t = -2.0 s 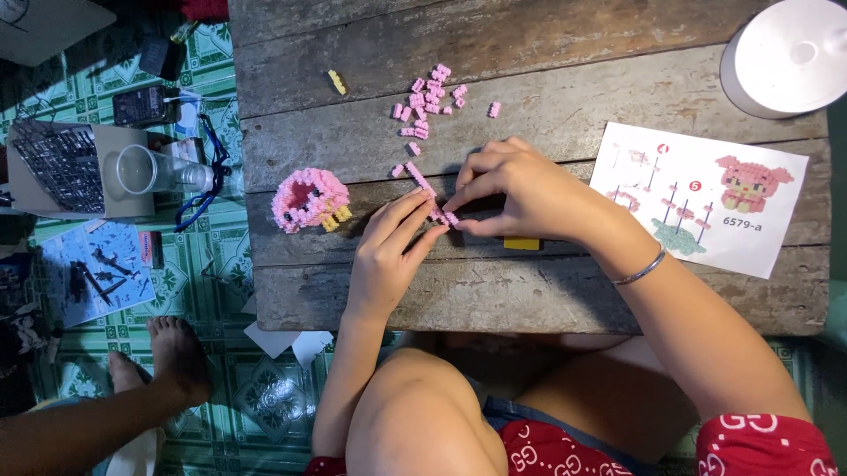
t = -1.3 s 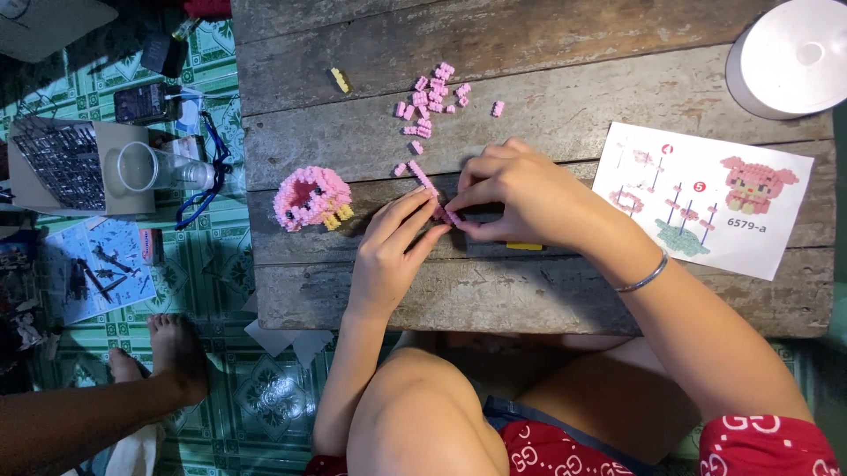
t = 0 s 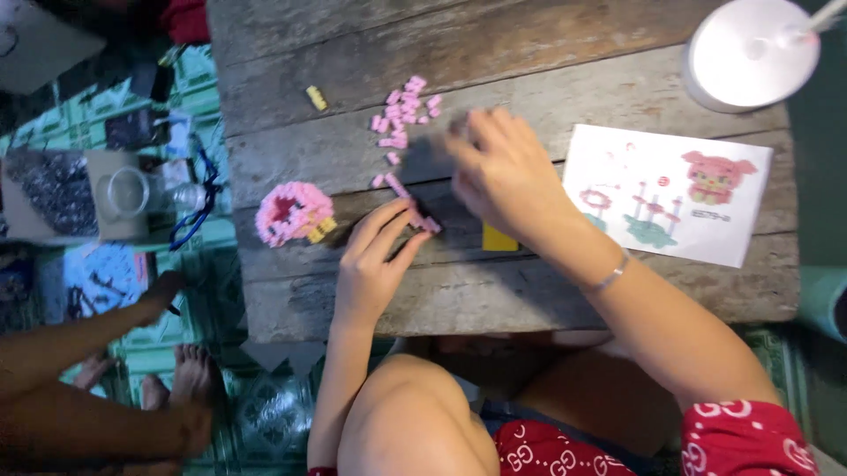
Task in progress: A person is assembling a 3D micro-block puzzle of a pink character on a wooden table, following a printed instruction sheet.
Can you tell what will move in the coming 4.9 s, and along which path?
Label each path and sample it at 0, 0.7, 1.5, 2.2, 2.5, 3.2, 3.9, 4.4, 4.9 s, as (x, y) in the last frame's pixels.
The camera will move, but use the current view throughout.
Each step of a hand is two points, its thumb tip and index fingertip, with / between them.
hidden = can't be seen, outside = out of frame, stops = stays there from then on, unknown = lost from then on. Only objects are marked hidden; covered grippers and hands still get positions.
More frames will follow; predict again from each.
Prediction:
pink micro-block strip assembly: (410, 204) (406, 218) (394, 219) stops
small pink brick: (377, 180) (377, 180) (377, 180) (377, 180) (377, 180) (403, 190) (431, 200) stops
left hand: (427, 232)/(414, 211) (422, 227)/(422, 214) (412, 222)/(408, 208) stops
right hand: (457, 176)/(444, 149) (454, 172)/(455, 167) (436, 198)/(433, 192) (433, 199)/(431, 193) (431, 200)/(434, 196) (387, 176)/(386, 172) (447, 199)/(448, 199) stops

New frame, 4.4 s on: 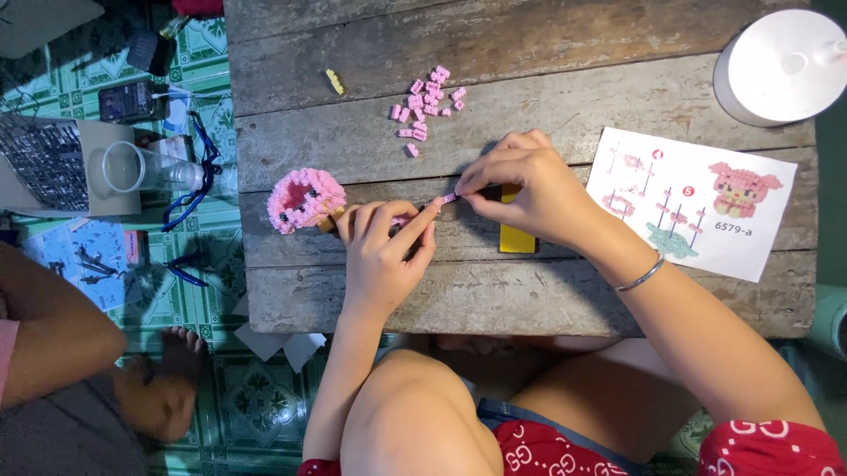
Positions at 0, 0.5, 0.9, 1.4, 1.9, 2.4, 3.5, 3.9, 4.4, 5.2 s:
pink micro-block strip assembly: (413, 216) (412, 215) (417, 215) (417, 213) (423, 203) (427, 202) (427, 196) (426, 194) (421, 189) (415, 184)
tiny pink brick: hidden hidden hidden hidden hidden hidden (472, 126) (475, 143) (456, 190) (430, 187)
left hand: (427, 221)/(439, 205) (427, 221)/(439, 206) (428, 221)/(440, 207) (424, 222)/(440, 208) (422, 224)/(443, 218) (444, 241)/(447, 216) (448, 237)/(442, 211) (447, 239)/(442, 210) (444, 233)/(434, 203) (448, 229)/(422, 195)
right hand: (467, 196)/(466, 196) (467, 197)/(467, 198) (467, 197)/(468, 199) (460, 199)/(465, 197) (487, 144)/(478, 126) (447, 119)/(448, 113) (478, 131)/(475, 126) (477, 160)/(477, 144) (462, 201)/(460, 175) (439, 198)/(436, 182)

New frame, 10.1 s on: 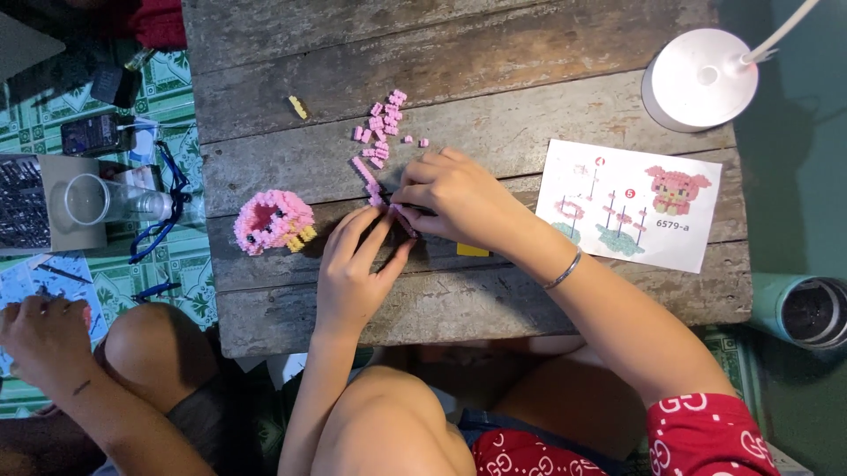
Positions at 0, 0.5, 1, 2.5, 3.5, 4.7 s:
pink micro-block strip assembly: (384, 202) (383, 202) (382, 203) (403, 217) stops
right hand: (403, 212)/(402, 203) (403, 211)/(405, 208) (403, 212)/(404, 207) (403, 172)/(409, 167) (422, 194)/(412, 189) (412, 203)/(406, 193)

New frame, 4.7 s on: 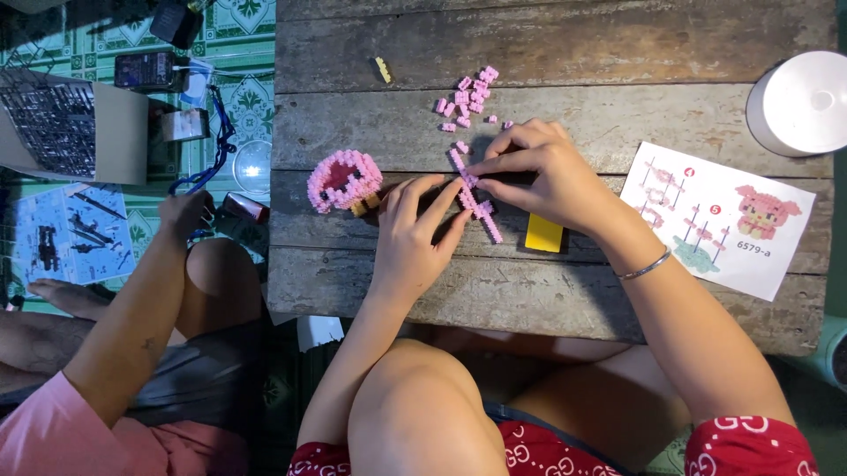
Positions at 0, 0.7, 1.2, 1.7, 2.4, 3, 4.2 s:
tiny pink brick: (491, 119) (491, 119) (491, 119) (493, 118) hidden hidden (477, 211)
left hand: (469, 210)/(461, 183) (469, 209)/(462, 184) (462, 209)/(461, 183) (475, 217)/(458, 192) (465, 213)/(461, 195) (469, 217)/(461, 203) (467, 217)/(463, 206)
right hand: (485, 184)/(480, 173) (482, 186)/(478, 173) (479, 185)/(477, 181) (494, 145)/(494, 128) (504, 157)/(501, 152) (504, 174)/(501, 161) (480, 207)/(485, 203)

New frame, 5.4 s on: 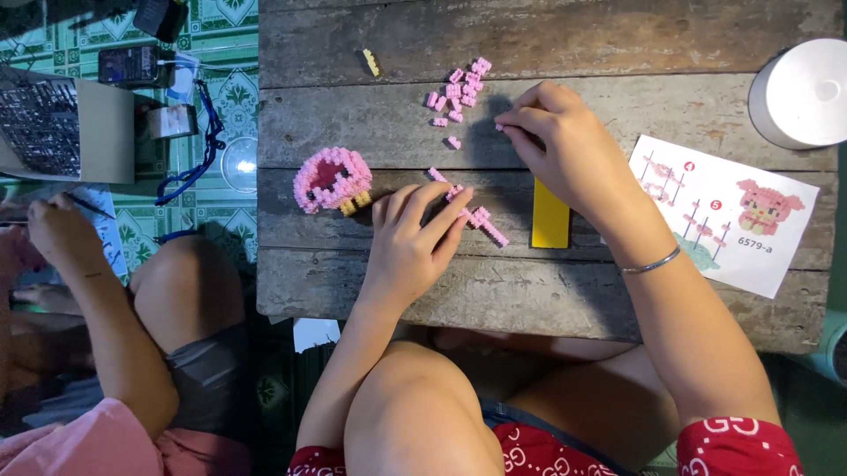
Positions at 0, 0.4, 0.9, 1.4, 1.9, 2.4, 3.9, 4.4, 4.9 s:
pink micro-block strip assembly: (467, 208) (467, 208) (464, 211) (461, 207) (449, 217) (447, 216) (461, 200) (456, 197) (470, 187)
tiny pink brick: (500, 126) (497, 133) (512, 145) (515, 148) (464, 204) (457, 206) hidden hidden hidden
left hand: (461, 216)/(470, 191) (469, 220)/(471, 200) (477, 233)/(468, 198) (458, 232)/(460, 189) (456, 236)/(443, 185) (451, 225)/(436, 176) (454, 225)/(452, 203) (458, 223)/(461, 218) (452, 233)/(457, 195)
right hand: (507, 130)/(500, 117) (501, 139)/(500, 130) (524, 147)/(513, 133) (520, 155)/(515, 145) (473, 211)/(465, 206) (467, 214)/(464, 208) (574, 118)/(547, 114) (465, 191)/(472, 174) (461, 196)/(489, 190)

